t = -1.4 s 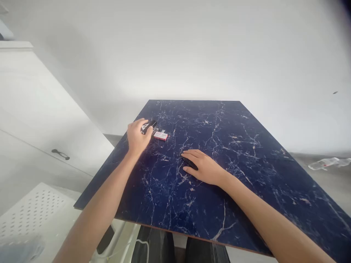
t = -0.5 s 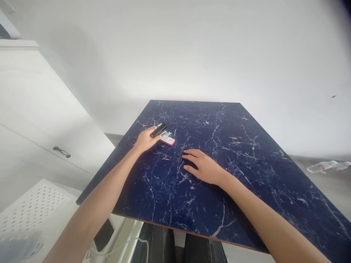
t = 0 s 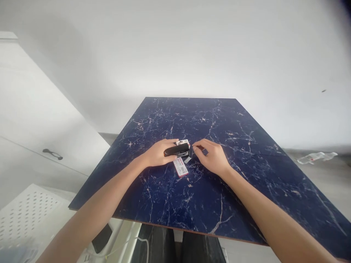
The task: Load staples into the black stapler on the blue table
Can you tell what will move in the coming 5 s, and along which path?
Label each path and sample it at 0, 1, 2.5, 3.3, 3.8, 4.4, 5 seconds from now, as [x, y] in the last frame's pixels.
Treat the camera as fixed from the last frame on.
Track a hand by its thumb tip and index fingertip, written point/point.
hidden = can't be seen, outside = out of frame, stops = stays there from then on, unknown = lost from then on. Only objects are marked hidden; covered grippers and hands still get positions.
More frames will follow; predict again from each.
silver strip of staples: [188, 159] [187, 160] [187, 160] [188, 161] [192, 150] [195, 146] [197, 144]
left hand: [176, 157]/[181, 149] [176, 157]/[179, 142] [177, 156]/[179, 142] [176, 156]/[176, 148] stops
right hand: [196, 147]/[193, 148] [189, 154]/[186, 150] [206, 151]/[199, 151] [192, 162]/[191, 165] [195, 151]/[192, 152] [196, 149]/[193, 144] [198, 148]/[194, 141]

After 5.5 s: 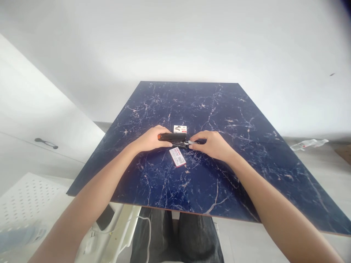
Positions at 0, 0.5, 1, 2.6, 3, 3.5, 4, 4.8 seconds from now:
black stapler with orange button: [172, 138] [172, 137] [173, 138] [174, 137] [175, 139] [177, 136] [180, 137] [193, 133]
left hand: [173, 144]/[173, 138] [172, 144]/[172, 137] [173, 145]/[172, 137] [174, 145]/[173, 138] [174, 146]/[176, 138] [178, 144]/[176, 137] [167, 149]/[169, 142] [185, 162]/[193, 151]
right hand: [192, 144]/[191, 142] [190, 145]/[190, 143] [190, 146]/[190, 145] [191, 142]/[190, 144] [189, 141]/[189, 144] [192, 139]/[190, 138] [198, 136]/[198, 138] [202, 131]/[202, 133]

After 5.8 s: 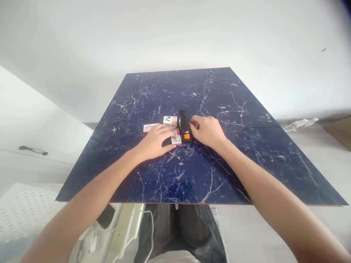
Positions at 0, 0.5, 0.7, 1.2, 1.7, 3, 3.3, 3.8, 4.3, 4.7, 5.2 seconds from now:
black stapler with orange button: [185, 125] [185, 125] [185, 125] [185, 125] [185, 125] [185, 125] [185, 125] [185, 125] [185, 125] [185, 125] [187, 117]
red and white staple box: [150, 128] [152, 130] [153, 132] [161, 126] [174, 135] [176, 135] [176, 135] [176, 135] [176, 135] [176, 135] [180, 130]
small white box with black picture: [170, 121] [170, 121] [170, 121] [170, 121] [170, 121] [169, 121] [174, 120] [174, 121] [174, 121] [174, 120] [177, 116]
left hand: [175, 145]/[176, 140] [157, 130]/[151, 125] [157, 132]/[154, 122] [164, 135]/[162, 122] [174, 145]/[175, 127] [156, 129]/[169, 122] [157, 130]/[172, 122] [163, 128]/[173, 125] [167, 134]/[172, 126] [172, 139]/[172, 120] [181, 142]/[181, 118]
right hand: [193, 125]/[191, 127] [193, 125]/[192, 127] [193, 125]/[192, 128] [192, 126]/[191, 127] [192, 126]/[191, 128] [191, 126]/[190, 130] [191, 126]/[190, 130] [191, 126]/[190, 130] [192, 125]/[191, 129] [192, 125]/[191, 130] [187, 124]/[192, 115]

